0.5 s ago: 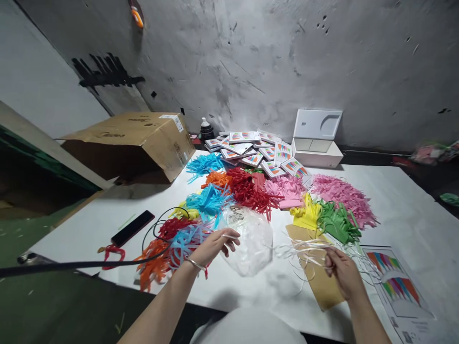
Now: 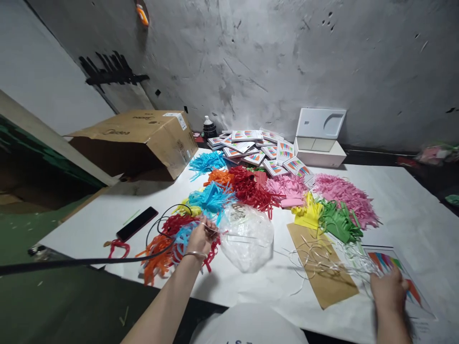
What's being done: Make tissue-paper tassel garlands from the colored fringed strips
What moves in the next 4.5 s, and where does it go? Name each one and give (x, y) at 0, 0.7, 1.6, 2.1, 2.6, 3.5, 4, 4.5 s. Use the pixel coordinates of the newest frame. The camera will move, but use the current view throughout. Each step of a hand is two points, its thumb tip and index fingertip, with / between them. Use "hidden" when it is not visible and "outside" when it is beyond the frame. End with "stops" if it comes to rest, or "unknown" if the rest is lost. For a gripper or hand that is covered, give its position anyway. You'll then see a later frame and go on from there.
long white string: (316, 258) (313, 257) (305, 261) (277, 259) (265, 259) (278, 256) (281, 256) (287, 252)
multicolored tassel garland bunch: (176, 247) (176, 247) (176, 247) (176, 247) (176, 247) hidden hidden (164, 241)
left hand: (212, 214)/(210, 227) (223, 230)/(223, 238) (263, 294)/(265, 265) (216, 288)/(224, 280) (192, 272)/(201, 266) unknown

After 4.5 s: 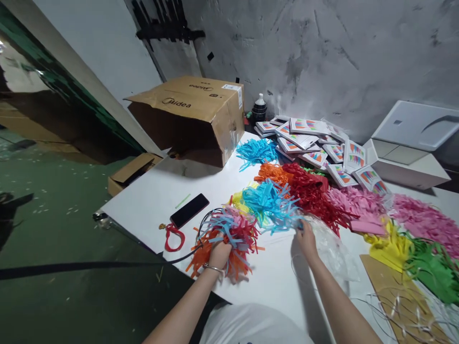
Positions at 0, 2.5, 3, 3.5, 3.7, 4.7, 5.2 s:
long white string: (394, 306) hidden hidden outside outside (449, 341) outside
multicolored tassel garland bunch: (227, 241) (268, 258) (260, 273) (288, 309) outside (284, 264) (271, 247)
left hand: (230, 242)/(232, 235) (292, 275)/(296, 273) (253, 283)/(257, 260) (302, 272)/(309, 257) (355, 287)/(362, 269) (271, 259)/(274, 230) (260, 232)/(260, 228)
right hand: (299, 230)/(298, 218) (253, 215)/(247, 212) (248, 216)/(247, 218) (306, 284)/(305, 286) (351, 327)/(346, 327) outside unknown

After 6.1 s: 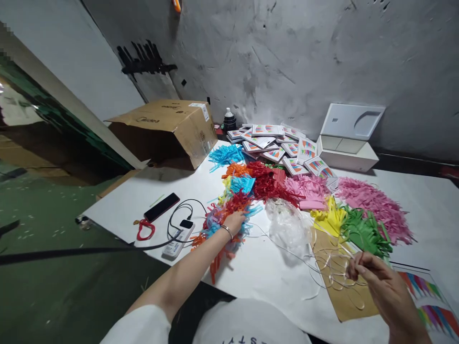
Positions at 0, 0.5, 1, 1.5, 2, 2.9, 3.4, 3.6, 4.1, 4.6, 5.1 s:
long white string: (337, 268) (349, 265) (354, 269) (350, 266) stops
left hand: (242, 221)/(248, 222) (293, 269)/(302, 241) (282, 249)/(279, 256) (278, 248)/(275, 251) (276, 250)/(272, 249) (280, 259)/(276, 266) (284, 263)/(277, 273) (284, 264)/(277, 273) (282, 262)/(281, 265) (284, 262)/(278, 270) (279, 253)/(276, 260)
right hand: (357, 264)/(359, 272) (314, 270)/(319, 281) (302, 273)/(299, 275) (288, 273)/(284, 276) (286, 271)/(281, 274) (288, 269)/(284, 274) (292, 269)/(289, 272) (291, 269)/(289, 274) (287, 267)/(286, 279) (288, 266)/(288, 280) (287, 277)/(285, 284)

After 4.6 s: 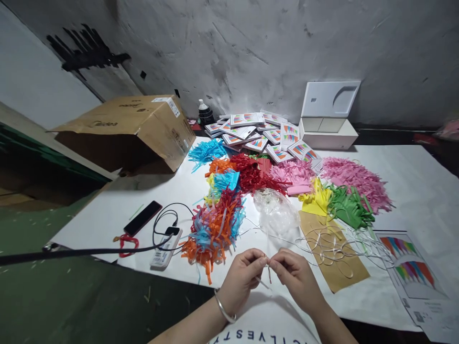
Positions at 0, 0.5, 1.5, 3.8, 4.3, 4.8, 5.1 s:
long white string: (331, 248) (330, 247) (334, 247) hidden hidden hidden (271, 219)
light green paper tassel: hidden hidden hidden (171, 185) (171, 185) (189, 191) (192, 194)
yellow paper tassel: hidden hidden hidden (147, 174) (147, 174) (171, 180) (167, 186)
left hand: (267, 258)/(263, 266) (262, 249)/(261, 256) (253, 245)/(254, 245) (197, 194)/(199, 194) (173, 187)/(178, 181) (197, 200)/(205, 194) (200, 216)/(210, 206)
right hand: (272, 261)/(274, 274) (272, 272)/(271, 279) (304, 236)/(301, 239) unknown

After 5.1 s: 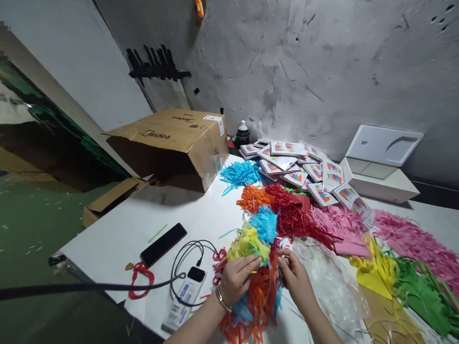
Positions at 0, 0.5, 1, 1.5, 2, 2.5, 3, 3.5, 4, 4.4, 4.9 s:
long white string: (377, 327) (379, 332) (386, 340) outside outside outside outside outside outside outside outside
light green paper tassel: (258, 250) (257, 268) (229, 273) outside outside hidden hidden outside outside outside outside
yellow paper tassel: (244, 246) (246, 264) (221, 281) outside hidden hidden hidden hidden hidden hidden hidden
left hand: (249, 270)/(262, 260) (253, 255)/(254, 261) (232, 254)/(233, 253) (254, 303)/(256, 292) outside outside outside outside outside outside outside
right hand: (278, 260)/(275, 261) (268, 268)/(265, 272) (278, 275)/(275, 272) (293, 298)/(286, 297) outside outside outside outside outside outside outside

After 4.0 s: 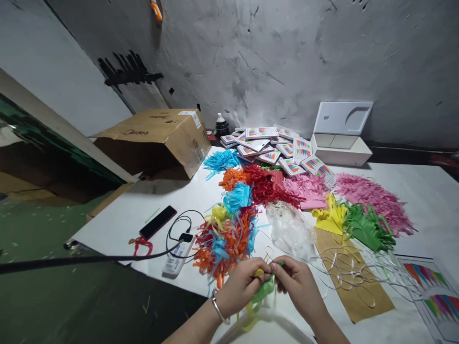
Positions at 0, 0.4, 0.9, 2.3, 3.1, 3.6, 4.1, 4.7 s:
light green paper tassel: (265, 289) (271, 295) (274, 283) (274, 282) (276, 288) (276, 300) (282, 295) (279, 283)
yellow paper tassel: (251, 308) (255, 301) (258, 287) (264, 285) (266, 290) (266, 287) (270, 297) (264, 289)
left hand: (268, 275)/(274, 279) (270, 276)/(275, 250) (268, 265)/(270, 265) (269, 263)/(267, 263) (270, 259)/(267, 257) (272, 257)/(268, 257) (279, 267)/(280, 273) (268, 257)/(270, 267)
right hand: (272, 264)/(269, 269) (284, 261)/(278, 262) (284, 262)/(279, 265) (277, 269)/(276, 280) (279, 265)/(279, 277) (278, 265)/(277, 278) (283, 259)/(280, 263) (279, 271)/(274, 279)

